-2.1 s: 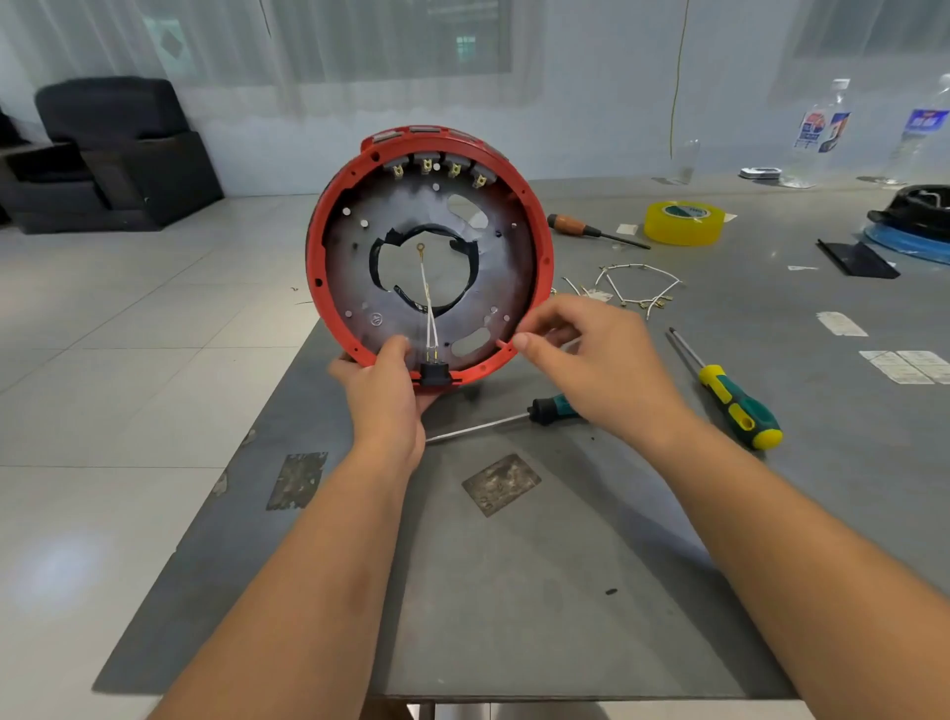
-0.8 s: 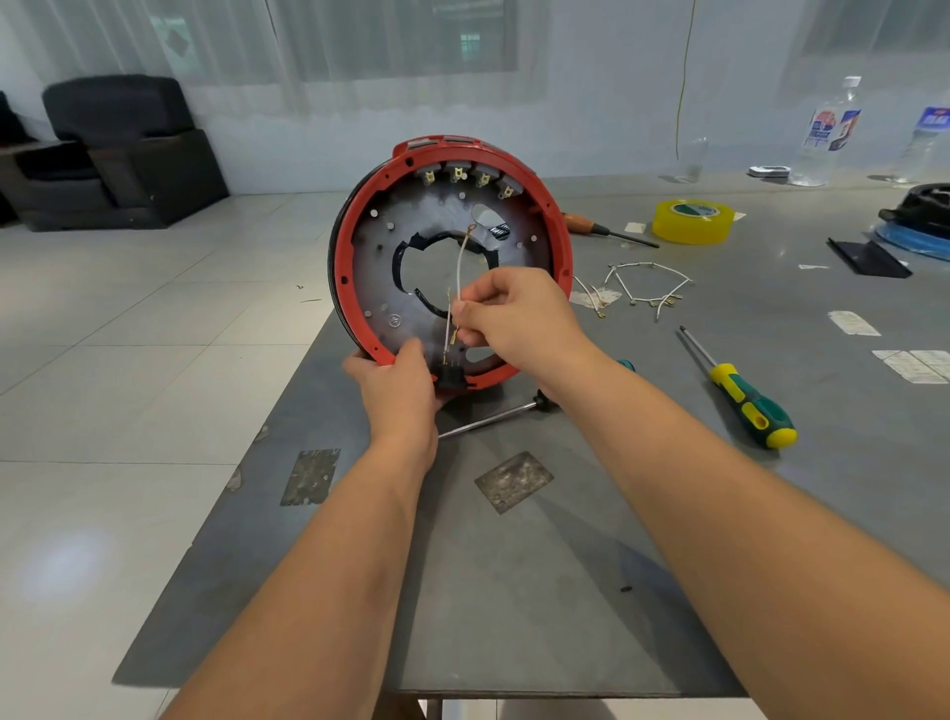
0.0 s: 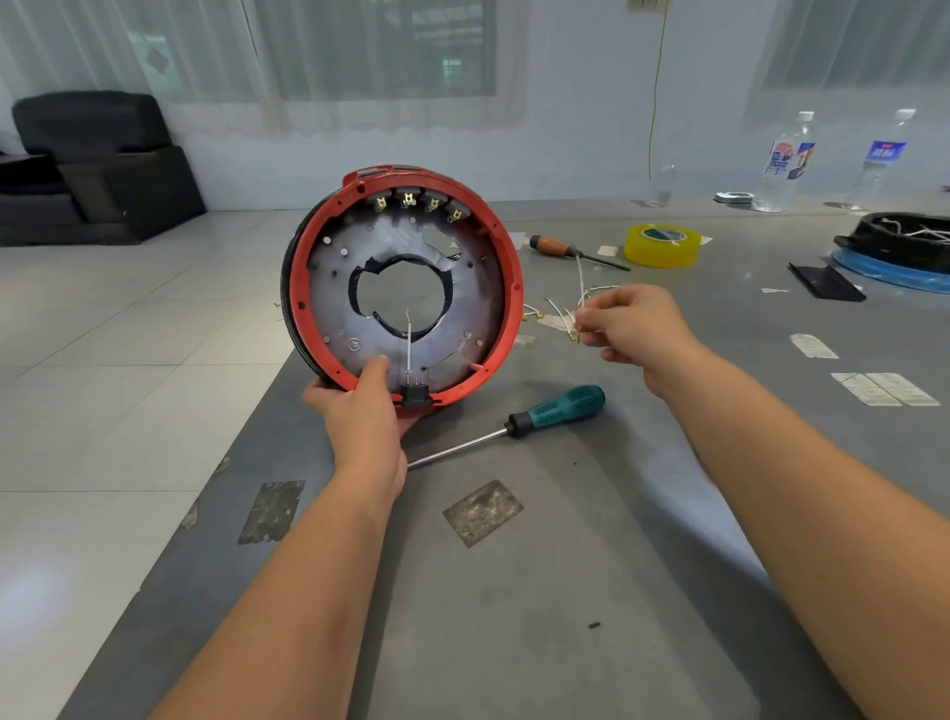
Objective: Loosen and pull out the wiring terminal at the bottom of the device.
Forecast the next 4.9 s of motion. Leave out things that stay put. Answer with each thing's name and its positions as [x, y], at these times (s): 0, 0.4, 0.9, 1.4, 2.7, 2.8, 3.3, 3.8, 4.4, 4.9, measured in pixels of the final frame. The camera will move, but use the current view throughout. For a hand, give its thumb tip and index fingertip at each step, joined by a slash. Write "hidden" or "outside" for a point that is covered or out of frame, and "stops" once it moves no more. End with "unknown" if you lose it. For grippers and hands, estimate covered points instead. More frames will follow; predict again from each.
round red and black device housing: [404, 290] [399, 289] [396, 288] [393, 289] [391, 288] [390, 287] [391, 291] [414, 290] [446, 289] [462, 293]
long white wire with brass terminals: [580, 290] [550, 296] hidden hidden hidden hidden hidden hidden hidden hidden
teal-handled screwdriver: [517, 426] [517, 426] [517, 426] [517, 426] [517, 403] [516, 395] [522, 391] [592, 336] [590, 329] [596, 322]
left hand: [384, 365]/[352, 366] [383, 349]/[353, 365] [383, 352]/[352, 367] [379, 344]/[350, 367] [373, 339]/[353, 364] [376, 339]/[356, 366] [404, 349]/[367, 367] [406, 365]/[378, 355] [419, 379]/[377, 353] [418, 384]/[383, 351]
right hand: [578, 315]/[582, 312] [552, 328]/[560, 325] [521, 323]/[526, 321] [519, 341]/[505, 344] [544, 397]/[552, 347] [545, 373]/[550, 347] [525, 378]/[561, 342] [604, 316]/[659, 292] [605, 306]/[669, 279] [612, 298]/[682, 263]

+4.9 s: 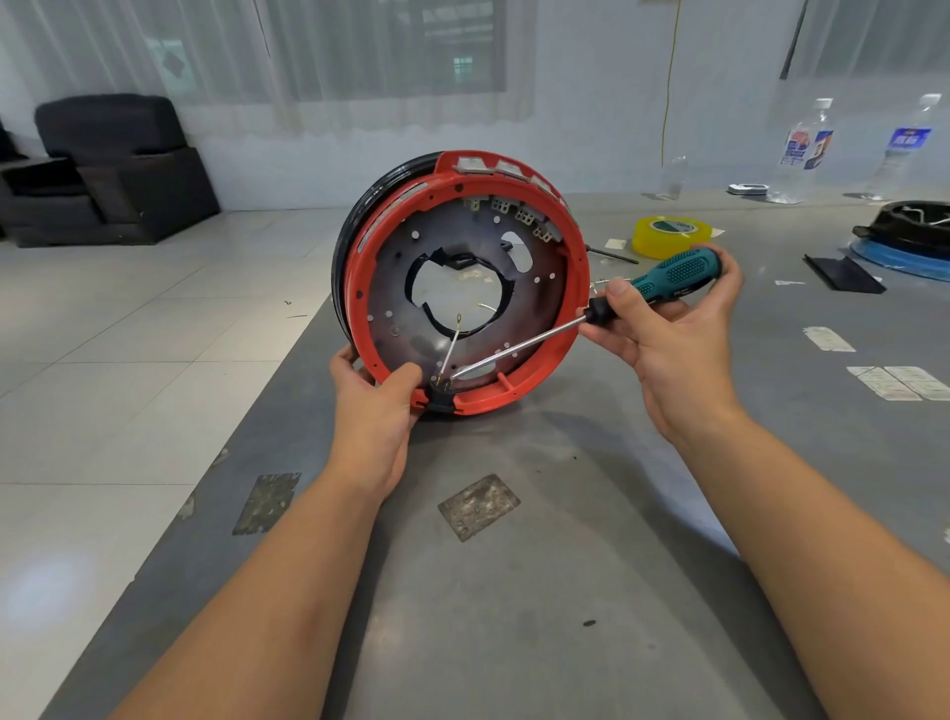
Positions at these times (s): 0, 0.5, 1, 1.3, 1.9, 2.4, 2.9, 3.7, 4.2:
round red and black device housing: [460, 284] [464, 285] [462, 288] [441, 284] [416, 273] [431, 278] [442, 281] [449, 286] [428, 279]
teal-handled screwdriver: [595, 312] [588, 314] [582, 314] [583, 323] [560, 344] [585, 325] [583, 322] [579, 320] [581, 332]
left hand: [415, 376]/[381, 343] [413, 380]/[388, 340] [405, 379]/[379, 341] [399, 383]/[373, 350] [396, 382]/[366, 354] [397, 383]/[374, 347] [397, 383]/[375, 340] [393, 385]/[372, 336] [388, 387]/[366, 343]
right hand: [612, 287]/[686, 250] [602, 291]/[679, 243] [620, 270]/[660, 246] [625, 287]/[663, 271] [602, 313]/[642, 302] [633, 289]/[676, 271] [630, 278]/[676, 255] [625, 275]/[668, 252] [625, 296]/[666, 282]

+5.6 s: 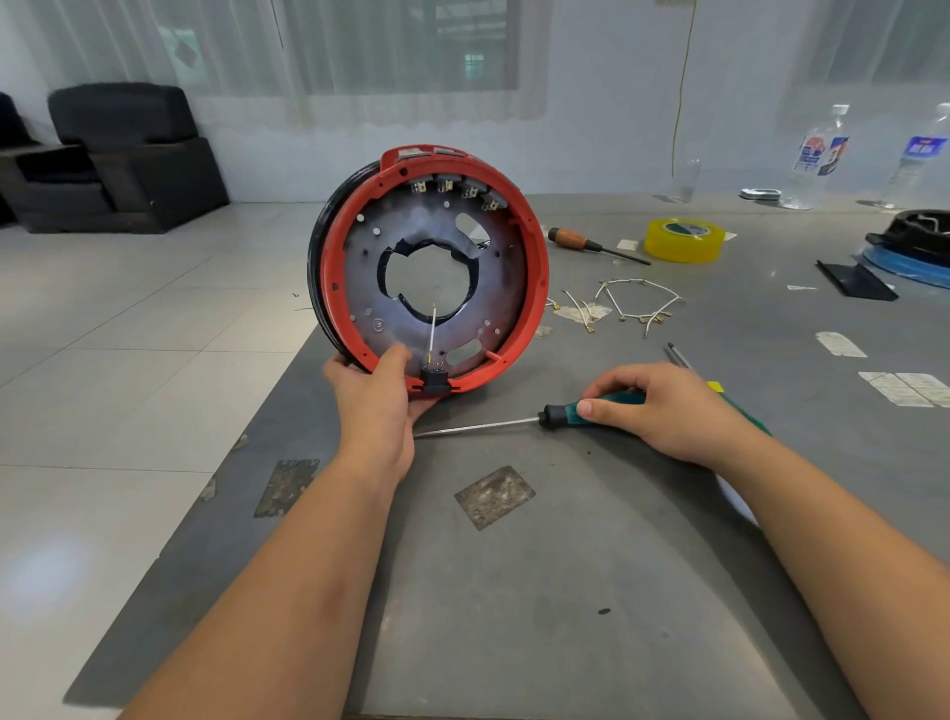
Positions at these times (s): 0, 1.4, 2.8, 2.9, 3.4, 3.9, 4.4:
round red and black device housing: [429, 272] [429, 269] [416, 271] [416, 272] [418, 274] [425, 275] [462, 282]
teal-handled screwdriver: [551, 417] [553, 414] [553, 414] [553, 414] [552, 415] [728, 347] [726, 373]
left hand: [408, 356]/[375, 341] [406, 355]/[370, 345] [402, 329]/[366, 342] [401, 329]/[364, 342] [402, 327]/[364, 342] [409, 323]/[375, 342] [432, 315]/[401, 339]
right hand: [577, 403]/[584, 403] [432, 346]/[425, 353] [537, 320]/[547, 321] [535, 328]/[539, 324] [532, 423]/[531, 409] [711, 344]/[727, 358] [722, 373]/[749, 384]

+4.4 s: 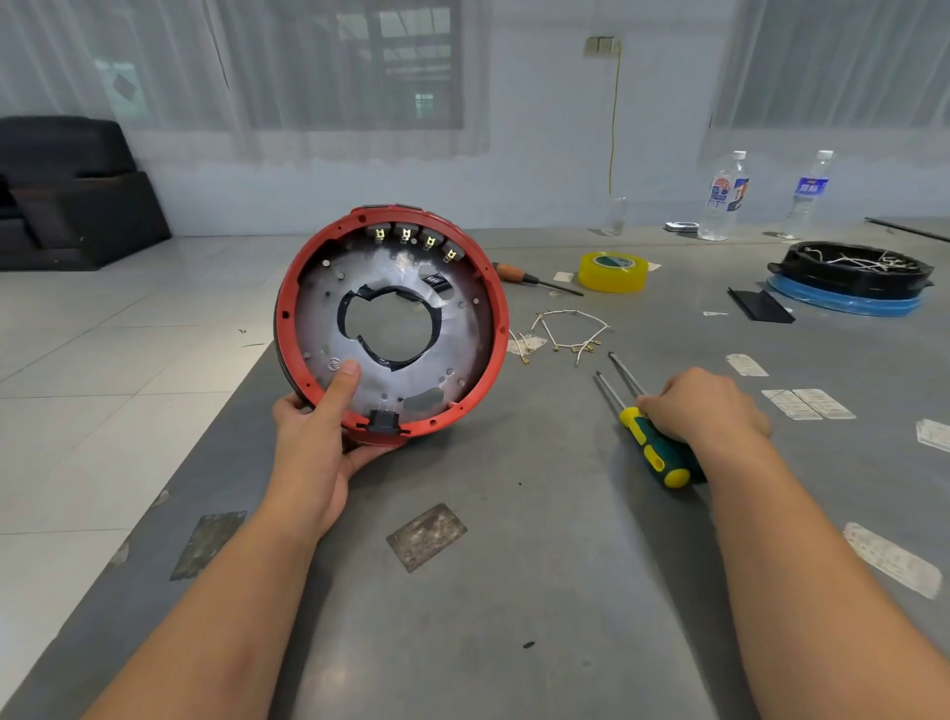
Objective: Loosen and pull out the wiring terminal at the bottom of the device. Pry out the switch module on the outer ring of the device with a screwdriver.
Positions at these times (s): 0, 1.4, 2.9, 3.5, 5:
round red and black device housing: [392, 324] [464, 435] [436, 490] [455, 513] [461, 517]
teal-handled screwdriver: [644, 399] [659, 411] stops
small black terminal socket: [383, 422] [383, 422] [383, 422] [383, 422] [419, 401]
left hand: [359, 359]/[335, 381] [353, 375]/[373, 358] [354, 421]/[326, 409] [397, 412]/[407, 393] [396, 403]/[406, 406]
right hand: [642, 399]/[669, 407] [544, 361]/[558, 414] [521, 400]/[532, 398] [442, 432]/[438, 378] [413, 408]/[433, 385]

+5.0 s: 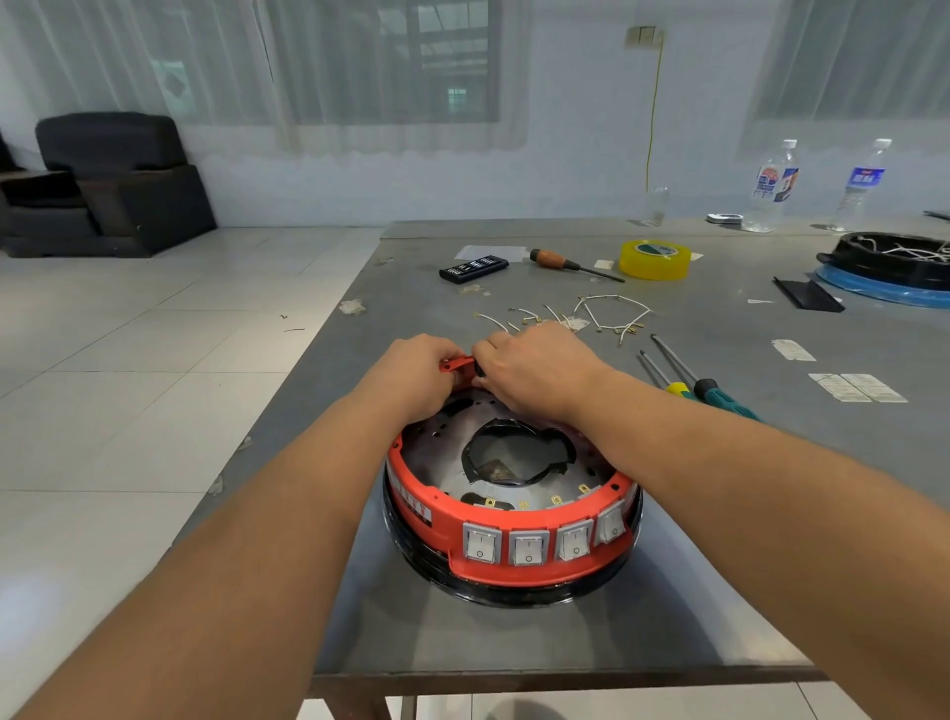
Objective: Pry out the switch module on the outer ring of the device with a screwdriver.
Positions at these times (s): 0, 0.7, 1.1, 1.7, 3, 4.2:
small black terminal socket: [478, 365] [488, 364] [493, 365] hidden [506, 351] [506, 332]
left hand: [453, 369]/[461, 373] [455, 371]/[463, 365] [502, 379]/[492, 361] [502, 368]/[480, 349] [502, 347]/[478, 342] [499, 346]/[499, 326]
right hand: [471, 373]/[488, 353] [522, 341]/[503, 350] [519, 343]/[511, 355] [514, 341]/[518, 360] [515, 342]/[518, 358] [507, 343]/[507, 320]

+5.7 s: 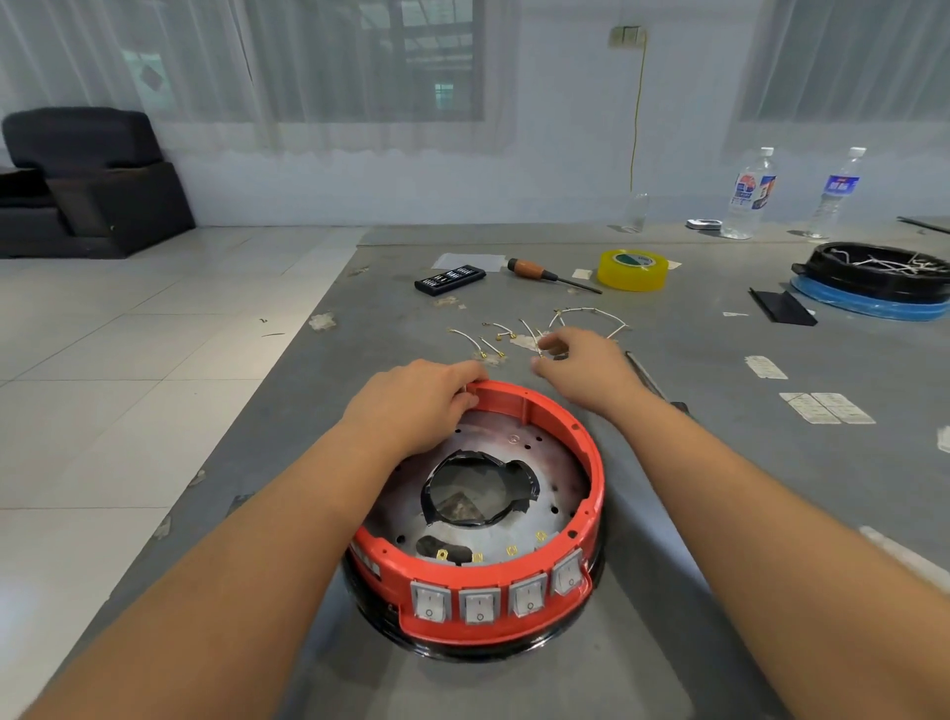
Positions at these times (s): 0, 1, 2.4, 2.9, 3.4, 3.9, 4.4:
round red and black device housing: [475, 514] [424, 437] [421, 421] [420, 427] [420, 424] [411, 411] [393, 409]
teal-handled screwdriver: [671, 404] [671, 404] [671, 368] [565, 414] [570, 412] [581, 421] [581, 437]
left hand: [471, 391]/[477, 383] [494, 437]/[489, 440] [455, 443]/[455, 414] [407, 425]/[417, 402] [455, 452]/[456, 420] [429, 429]/[446, 401] [411, 430]/[423, 402]
right hand: [536, 361]/[540, 346] [497, 416]/[495, 369] [659, 363]/[663, 362] [565, 426]/[547, 406] [570, 404]/[574, 413] [584, 415]/[597, 421] [586, 424]/[615, 437]

